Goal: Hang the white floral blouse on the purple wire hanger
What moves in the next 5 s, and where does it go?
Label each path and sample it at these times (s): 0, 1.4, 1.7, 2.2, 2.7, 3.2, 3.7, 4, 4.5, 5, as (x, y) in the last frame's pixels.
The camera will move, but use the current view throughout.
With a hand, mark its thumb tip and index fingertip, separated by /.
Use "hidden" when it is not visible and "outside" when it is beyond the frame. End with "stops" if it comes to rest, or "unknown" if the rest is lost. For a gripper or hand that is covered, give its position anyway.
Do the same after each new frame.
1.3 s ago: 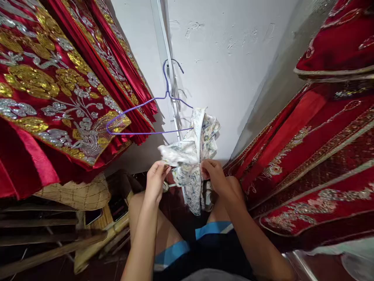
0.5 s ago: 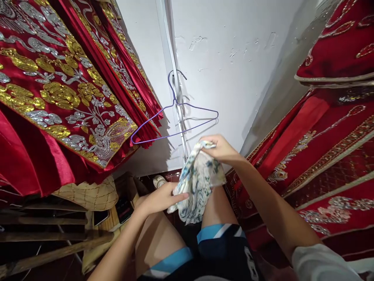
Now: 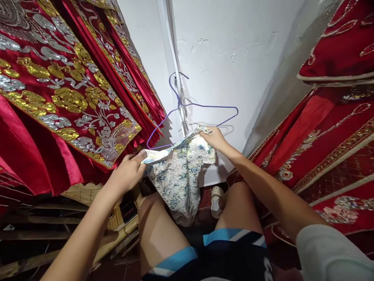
white floral blouse: (182, 173) (192, 160) (195, 148) (192, 154) (190, 161) (188, 159) (178, 160) (180, 162) (191, 154) (183, 155)
purple wire hanger: (187, 119) (187, 119) (171, 97) (189, 100) (202, 103) (185, 117) stops
left hand: (145, 162)/(148, 157) (144, 133)/(146, 133) (141, 133)/(144, 125) unknown
right hand: (200, 132)/(206, 137) (229, 125)/(220, 125) (244, 83)/(226, 90) (196, 145)/(191, 137) (247, 116)/(245, 125) (245, 134)/(245, 131) (195, 173)/(198, 184) (198, 180)/(204, 193) (197, 185)/(200, 195) (197, 118)/(197, 127)

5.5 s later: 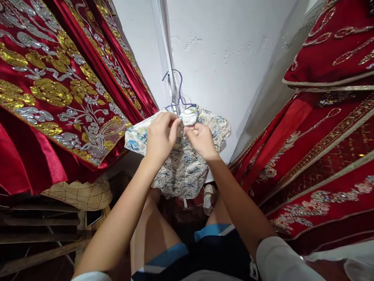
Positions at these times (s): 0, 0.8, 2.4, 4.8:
white floral blouse: (180, 156) (196, 161) (179, 167) hidden
left hand: (183, 120)/(182, 122) (166, 161)/(166, 162) (148, 130)/(153, 121) unknown
right hand: (182, 126)/(185, 133) (204, 173)/(207, 181) (201, 136)/(202, 139) (201, 233)/(182, 203)

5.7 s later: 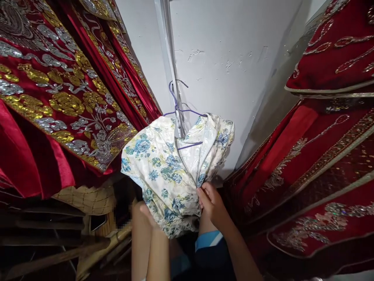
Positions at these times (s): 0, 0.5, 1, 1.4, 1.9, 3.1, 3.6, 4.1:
white floral blouse: (174, 172) (172, 167) (180, 161) (178, 159) (174, 165) (205, 177) (188, 209) (189, 201)
right hand: (198, 190)/(201, 201) (195, 193)/(198, 204) (190, 179)/(191, 188) (188, 117)/(186, 127) (183, 127)/(184, 135) (207, 187)/(212, 200) (178, 195)/(181, 193) (198, 165)/(200, 165)

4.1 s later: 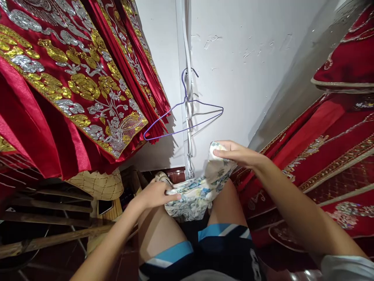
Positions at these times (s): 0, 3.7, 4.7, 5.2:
white floral blouse: (199, 191) (189, 150) (183, 154) (184, 157)
purple wire hanger: (186, 116) (200, 94) (194, 114) (194, 114)
left hand: (179, 196)/(165, 200) (145, 146)/(161, 145) (196, 182)/(186, 170) (199, 186)/(189, 173)
right hand: (213, 156)/(213, 156) (250, 114)/(244, 119) (197, 178)/(202, 191) (202, 177)/(209, 193)

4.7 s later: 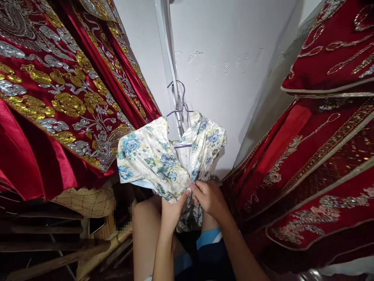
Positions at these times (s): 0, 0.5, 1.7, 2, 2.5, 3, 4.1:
white floral blouse: (174, 162) (175, 165) (178, 160) (183, 156) (186, 156) (195, 165) (180, 183)
left hand: (189, 190)/(179, 177) (191, 193)/(181, 181) (194, 192)/(197, 195) (183, 157)/(183, 145) (134, 118)/(138, 122) (157, 168)/(160, 174) (154, 186)/(156, 189)
right hand: (189, 186)/(195, 199) (193, 184)/(202, 200) (195, 125)/(193, 129) (191, 128)/(189, 139) (189, 157)/(192, 166) (203, 180)/(206, 192) (187, 141)/(182, 141)

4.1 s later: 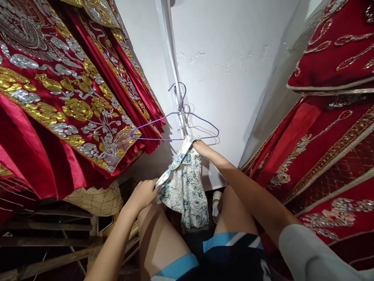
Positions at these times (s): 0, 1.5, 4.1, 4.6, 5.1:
white floral blouse: (184, 183) (194, 174) hidden hidden (181, 166)
purple wire hanger: (178, 126) (178, 126) hidden hidden (187, 124)
left hand: (158, 187)/(160, 189) (160, 137)/(157, 143) unknown
right hand: (190, 142)/(185, 142) (232, 136)/(228, 124) (230, 184)/(209, 188) (217, 182)/(206, 193) (202, 181)/(202, 191)

